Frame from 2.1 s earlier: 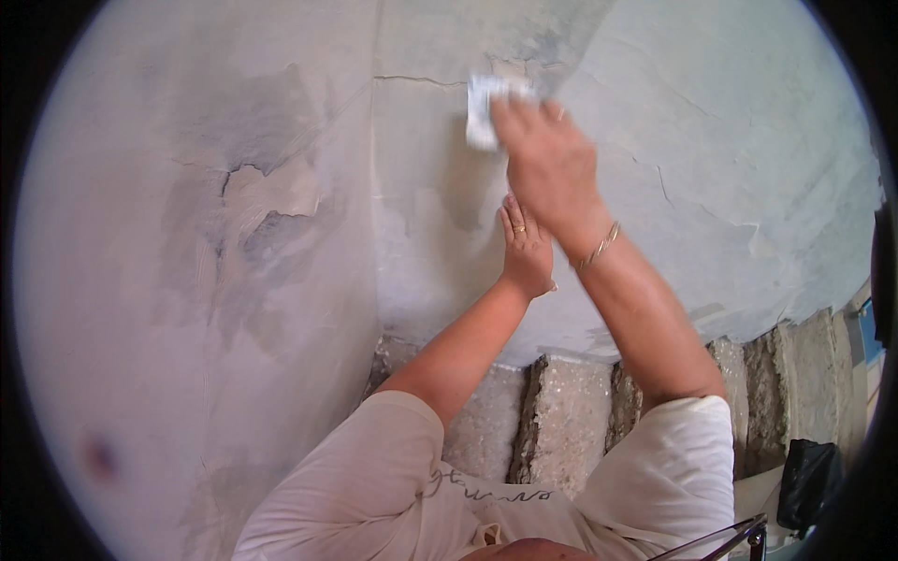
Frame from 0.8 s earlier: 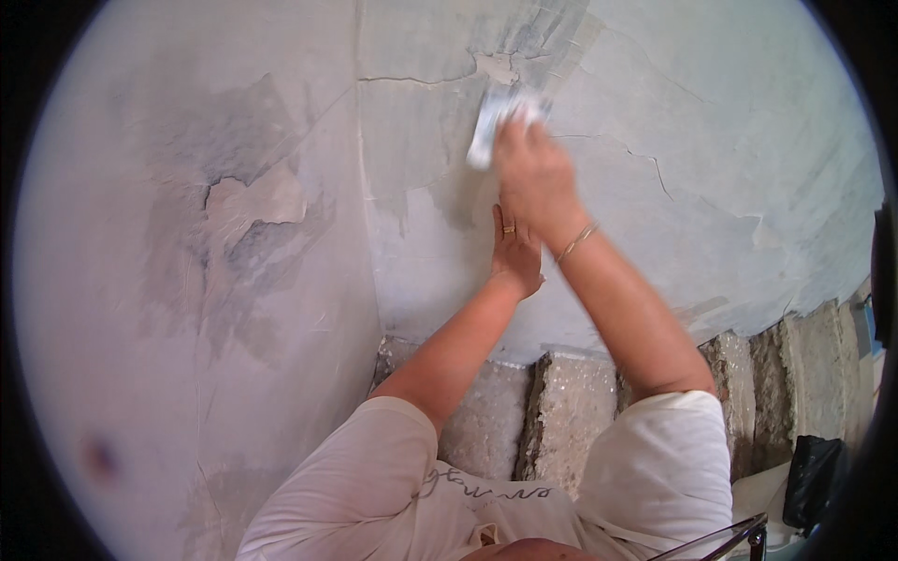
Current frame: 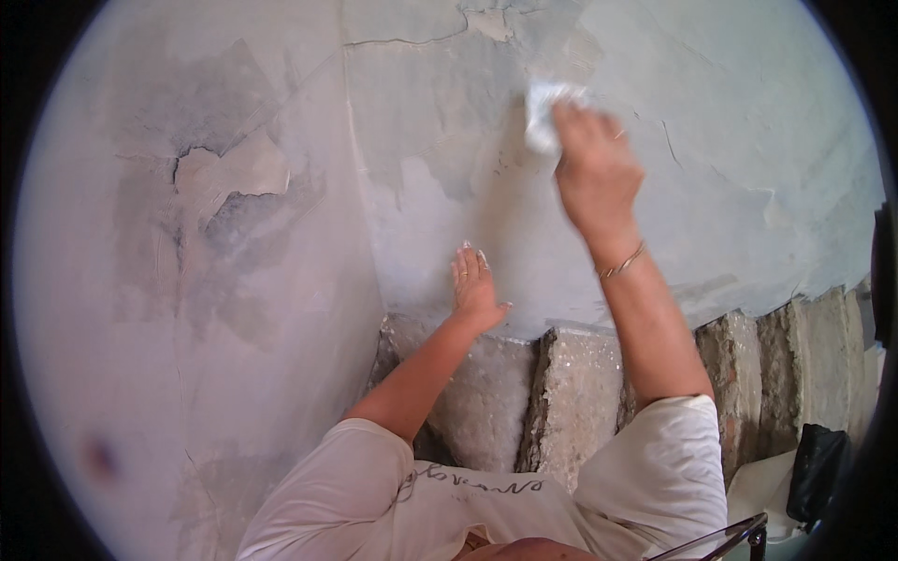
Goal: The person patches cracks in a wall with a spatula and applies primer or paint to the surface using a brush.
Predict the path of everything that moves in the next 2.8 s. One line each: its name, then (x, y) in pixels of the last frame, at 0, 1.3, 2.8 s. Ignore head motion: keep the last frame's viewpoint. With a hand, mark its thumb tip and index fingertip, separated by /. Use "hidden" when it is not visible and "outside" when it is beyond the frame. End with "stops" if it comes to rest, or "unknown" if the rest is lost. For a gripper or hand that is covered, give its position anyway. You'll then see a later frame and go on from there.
flat metal putty scraper: (553, 115) (518, 192) (571, 413)
left hand: (507, 304)/(478, 254) (482, 257)/(449, 227) (581, 114)/(528, 54)
right hand: (578, 149)/(563, 117) (529, 215)/(519, 187) (571, 420)/(572, 416)

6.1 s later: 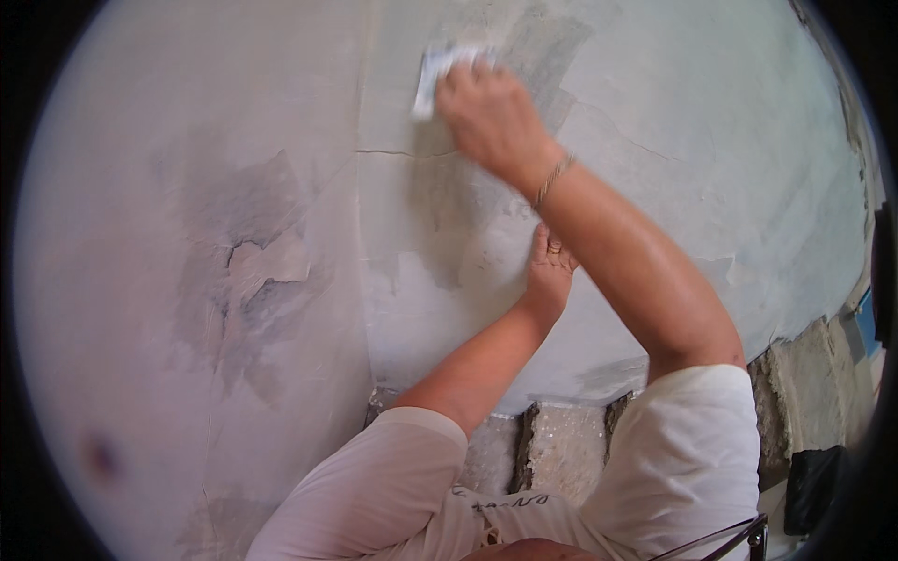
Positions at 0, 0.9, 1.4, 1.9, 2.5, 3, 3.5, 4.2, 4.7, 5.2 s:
flat metal putty scraper: (446, 77) (459, 191) (518, 69) (438, 241) (492, 158) (549, 77) (501, 198) (506, 202) (638, 405) (605, 534)
left hand: (537, 238)/(552, 214) (556, 252)/(570, 229) (564, 266)/(585, 232) (579, 269)/(582, 229) (567, 265)/(583, 231) (563, 264)/(582, 229) (576, 258)/(581, 222) (573, 255)/(581, 224) (568, 276)/(579, 227) (551, 248)/(511, 200)
right hand: (468, 91)/(463, 85) (478, 187)/(482, 182) (533, 60)/(551, 54) (463, 242)/(458, 237) (524, 151)/(517, 146) (563, 70)/(567, 72) (518, 188)/(511, 184) (515, 227)/(518, 225) (636, 427)/(642, 410) (612, 520)/(619, 523)

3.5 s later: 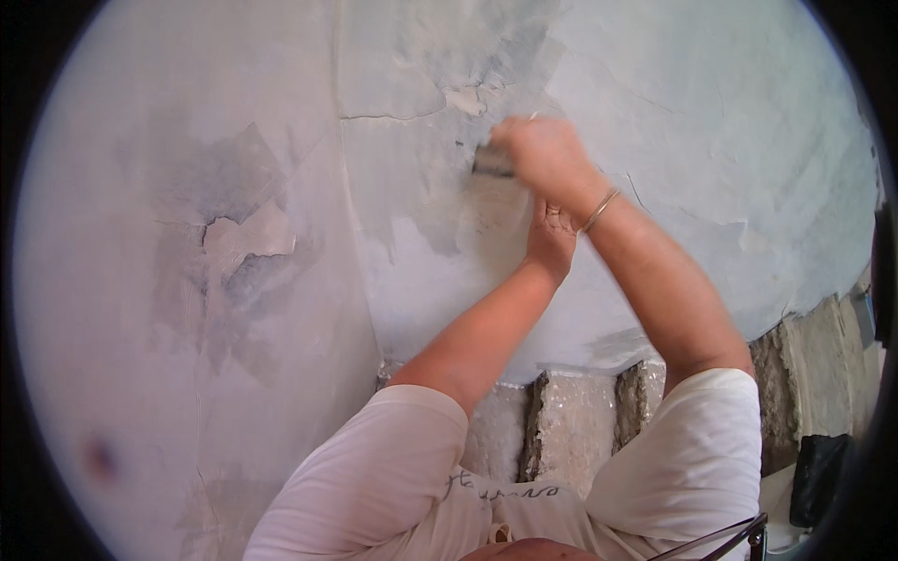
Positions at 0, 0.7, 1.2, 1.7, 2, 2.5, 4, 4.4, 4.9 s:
flat metal putty scraper: (494, 160) (497, 163) (646, 377) (613, 511) (602, 505) (595, 528) (588, 555) (582, 559) outside
left hand: (579, 222)/(582, 184) (576, 219)/(582, 186) (571, 240)/(580, 189) (551, 211)/(506, 162) (534, 284)/(524, 231) (551, 318)/(547, 308) (684, 380)/(747, 338) (578, 213)/(572, 117) (558, 177)/(557, 78)
right hand: (511, 148)/(504, 145) (509, 188)/(511, 186) (643, 401)/(649, 383) (620, 497)/(627, 500) (602, 508)/(608, 507) (592, 526)/(599, 528) (581, 557)/(587, 560) outside outside

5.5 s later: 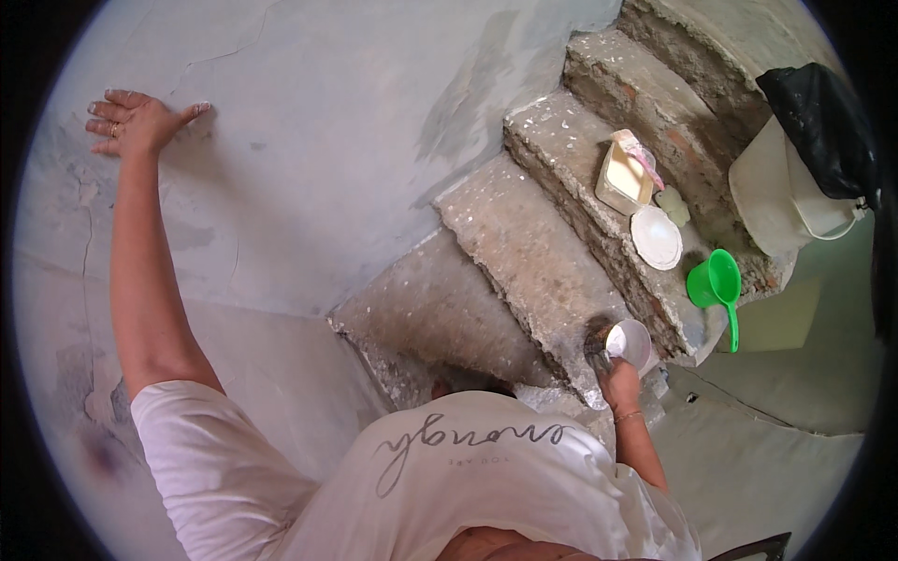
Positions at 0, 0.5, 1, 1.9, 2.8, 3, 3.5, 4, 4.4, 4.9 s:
flat metal putty scraper: (603, 359) (580, 350) (586, 338) (507, 284) (348, 160) (340, 108) (296, 203) (280, 217) (267, 193) (267, 170)
right hand: (600, 369)/(608, 366) (582, 355)/(587, 352) (589, 346)/(595, 341) (514, 289)/(518, 281) (351, 163)/(358, 155) (340, 136)/(348, 111) (310, 213)/(295, 193) (297, 217)/(283, 204) (278, 204)/(267, 188) (286, 186)/(270, 171)

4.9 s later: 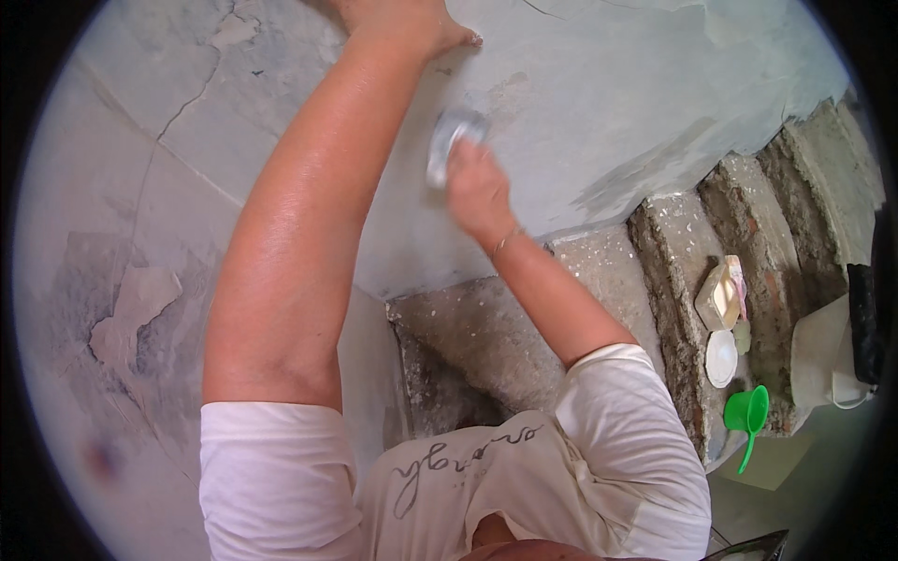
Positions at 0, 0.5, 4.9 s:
flat metal putty scraper: (456, 144) (456, 150) (717, 376)
right hand: (469, 174)/(460, 148) (469, 167)/(463, 131) (764, 370)/(755, 360)

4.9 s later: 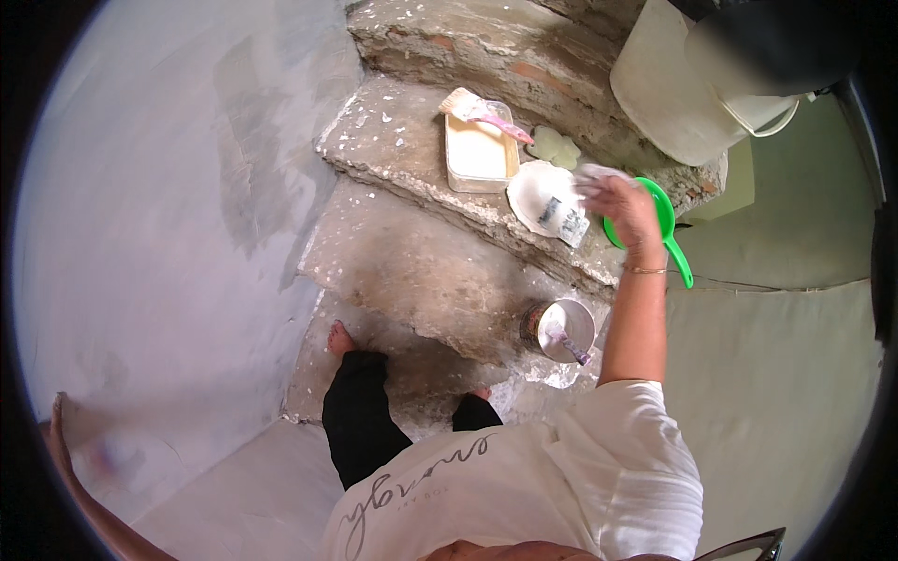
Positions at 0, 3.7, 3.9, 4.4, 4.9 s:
green plastic water dipper: (648, 215) (634, 215) (625, 214) stops
pink-handled paintbrush: (483, 115) (483, 115) (483, 115) (481, 112) (507, 109)
right hand: (609, 176)/(588, 172) (664, 171)/(673, 173) (603, 154)/(612, 142) (517, 127)/(518, 122) (543, 128)/(547, 142)

